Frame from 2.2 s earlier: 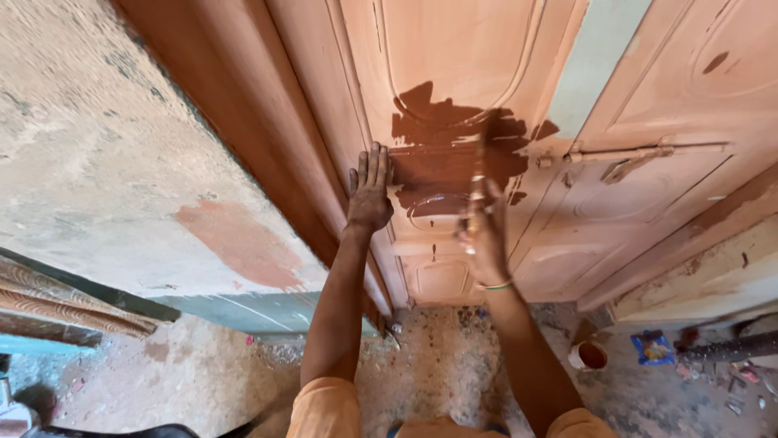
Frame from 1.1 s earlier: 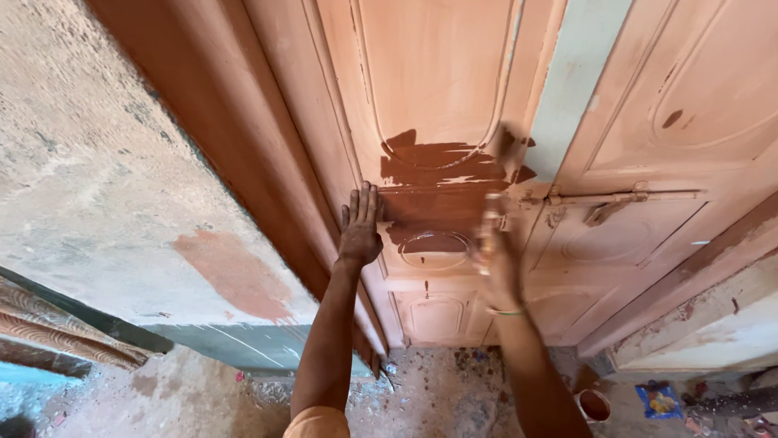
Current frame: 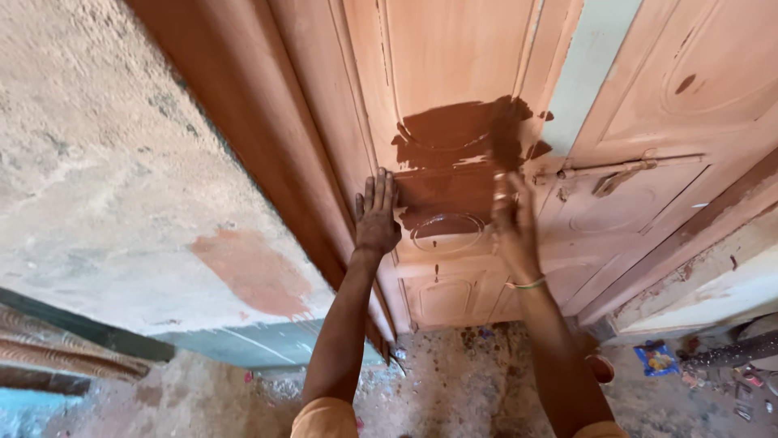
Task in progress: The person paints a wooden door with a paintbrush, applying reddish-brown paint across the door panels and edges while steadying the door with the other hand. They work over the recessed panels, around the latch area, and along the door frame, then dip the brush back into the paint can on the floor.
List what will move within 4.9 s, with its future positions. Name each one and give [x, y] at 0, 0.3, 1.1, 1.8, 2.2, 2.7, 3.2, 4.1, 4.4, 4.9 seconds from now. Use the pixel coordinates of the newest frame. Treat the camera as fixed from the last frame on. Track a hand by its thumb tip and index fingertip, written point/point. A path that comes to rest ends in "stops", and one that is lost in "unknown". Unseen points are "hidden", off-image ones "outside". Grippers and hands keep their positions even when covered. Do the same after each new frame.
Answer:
wide paintbrush: [503, 168] [462, 219] [416, 137] [415, 218] [401, 155] [408, 250] [398, 155] [364, 178] [359, 165] [377, 239]
left hand: [390, 222]/[388, 172] [387, 224]/[386, 172] [374, 188]/[359, 144] [356, 200]/[357, 151] [371, 206]/[365, 160] [367, 205]/[364, 160] [361, 220]/[356, 176] [336, 220]/[323, 178] [335, 222]/[323, 178] [340, 217]/[322, 176]
right hand: [501, 199]/[512, 175] [462, 252]/[467, 226] [427, 187]/[427, 146] [422, 247]/[420, 221] [406, 194]/[406, 158] [408, 275]/[405, 248] [410, 201]/[410, 165] [381, 208]/[378, 178] [369, 207]/[368, 169] [374, 261]/[378, 238]

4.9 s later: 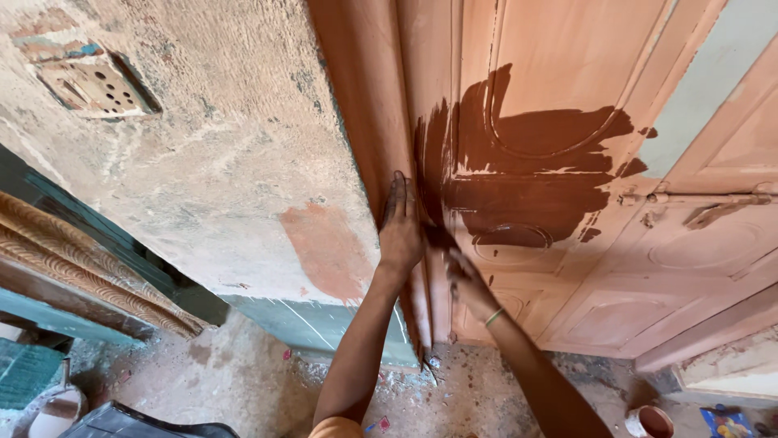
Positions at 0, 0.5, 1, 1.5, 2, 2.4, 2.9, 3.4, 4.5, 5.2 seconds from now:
wide paintbrush: [445, 247] [455, 149] [445, 256] [456, 137] [452, 264] [467, 184] [479, 231] [529, 213] [601, 238] [555, 240]
left hand: [414, 220]/[403, 177] [411, 222]/[404, 177] [421, 225]/[402, 176] [409, 225]/[402, 177] [411, 221]/[403, 176] [408, 225]/[403, 178] [451, 213]/[437, 179] [477, 218]/[470, 180] [478, 206]/[462, 170] [470, 208]/[451, 172]
right hand: [441, 269]/[446, 246] [458, 196]/[463, 152] [443, 283]/[445, 257] [462, 189]/[464, 149] [446, 283]/[449, 255] [483, 212]/[477, 187] [477, 260]/[483, 233] [537, 242]/[538, 213] [587, 265]/[592, 247] [559, 260]/[550, 242]

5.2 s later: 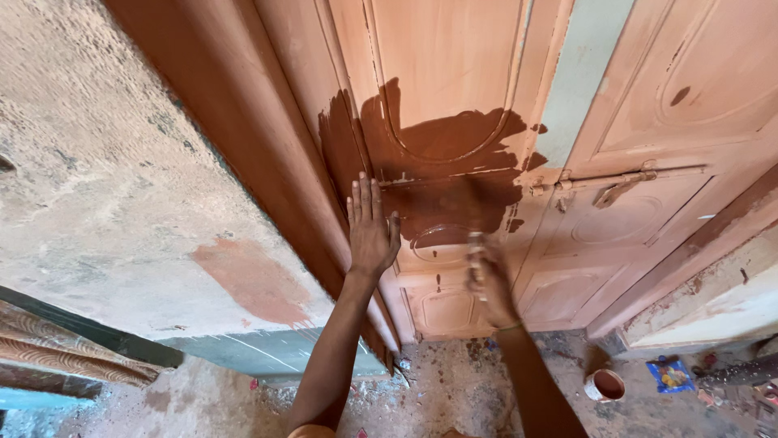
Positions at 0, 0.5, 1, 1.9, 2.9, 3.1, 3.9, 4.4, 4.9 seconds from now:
wide paintbrush: [475, 231] [444, 242] [482, 246] [457, 178] [521, 156] [442, 170] [493, 163] [456, 171] [453, 178]
left hand: [393, 212]/[370, 179] [402, 216]/[382, 182] [386, 219]/[364, 189] [371, 157]/[341, 115] [344, 127]/[309, 89] stops
right hand: [480, 251]/[473, 234] [441, 263]/[446, 246] [483, 267]/[482, 251] [468, 208]/[463, 178] [516, 182]/[524, 158] [448, 194]/[447, 172] [493, 188]/[498, 167] [468, 200]/[462, 172] [458, 204]/[458, 179]

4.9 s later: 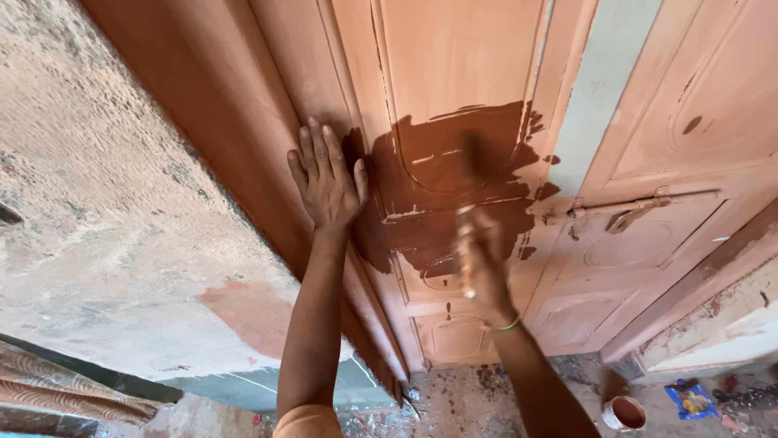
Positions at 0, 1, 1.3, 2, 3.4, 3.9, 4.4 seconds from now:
wide paintbrush: [466, 209] [456, 216] [438, 214] [422, 191] [544, 168] [442, 182] [499, 176]
right hand: [472, 235]/[471, 209] [467, 240]/[464, 214] [459, 244]/[448, 218] [446, 217]/[433, 190] [536, 198]/[546, 170] [464, 211]/[450, 183] [498, 201]/[503, 180]

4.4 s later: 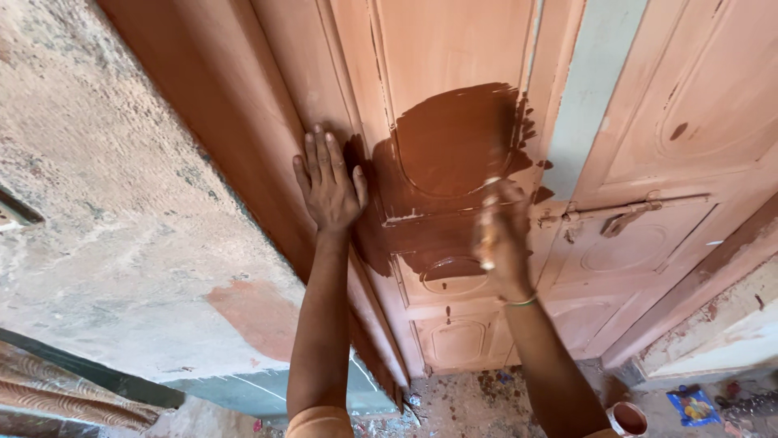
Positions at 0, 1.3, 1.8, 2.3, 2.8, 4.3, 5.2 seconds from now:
wide paintbrush: [494, 180] [423, 247] [416, 270] [416, 270] [413, 273] [549, 251] [574, 207]
left hand: [353, 164]/[325, 132] [355, 164]/[329, 134] [356, 165]/[332, 134] [357, 165]/[333, 134] [357, 165]/[333, 134] [353, 165]/[327, 134] [373, 172]/[345, 139]
right hand: [493, 205]/[498, 184] [430, 286]/[422, 261] [422, 298]/[414, 272] [419, 296]/[413, 271] [416, 299]/[409, 280] [541, 286]/[551, 262] [578, 250]/[582, 215]

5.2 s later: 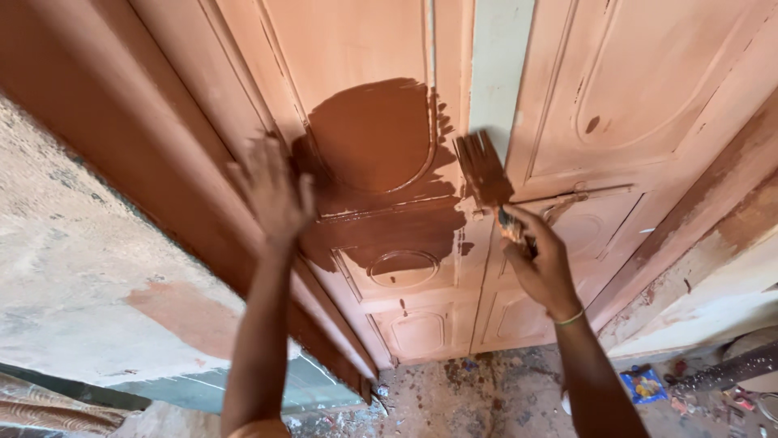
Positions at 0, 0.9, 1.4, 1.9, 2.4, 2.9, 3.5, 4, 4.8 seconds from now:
wide paintbrush: [497, 200] [485, 220] [476, 153] [480, 127] [487, 184] [485, 189] [495, 210] [522, 166] [512, 183]
left hand: [305, 168]/[270, 135] [418, 213]/[397, 172] [418, 206]/[394, 165] unknown
right hand: [501, 242]/[504, 207] [529, 246]/[496, 217] [530, 201]/[491, 171] [532, 170]/[499, 150] [552, 213]/[506, 196] [533, 220]/[500, 201] [518, 239]/[507, 221] [525, 217]/[538, 178] [516, 233]/[520, 198]

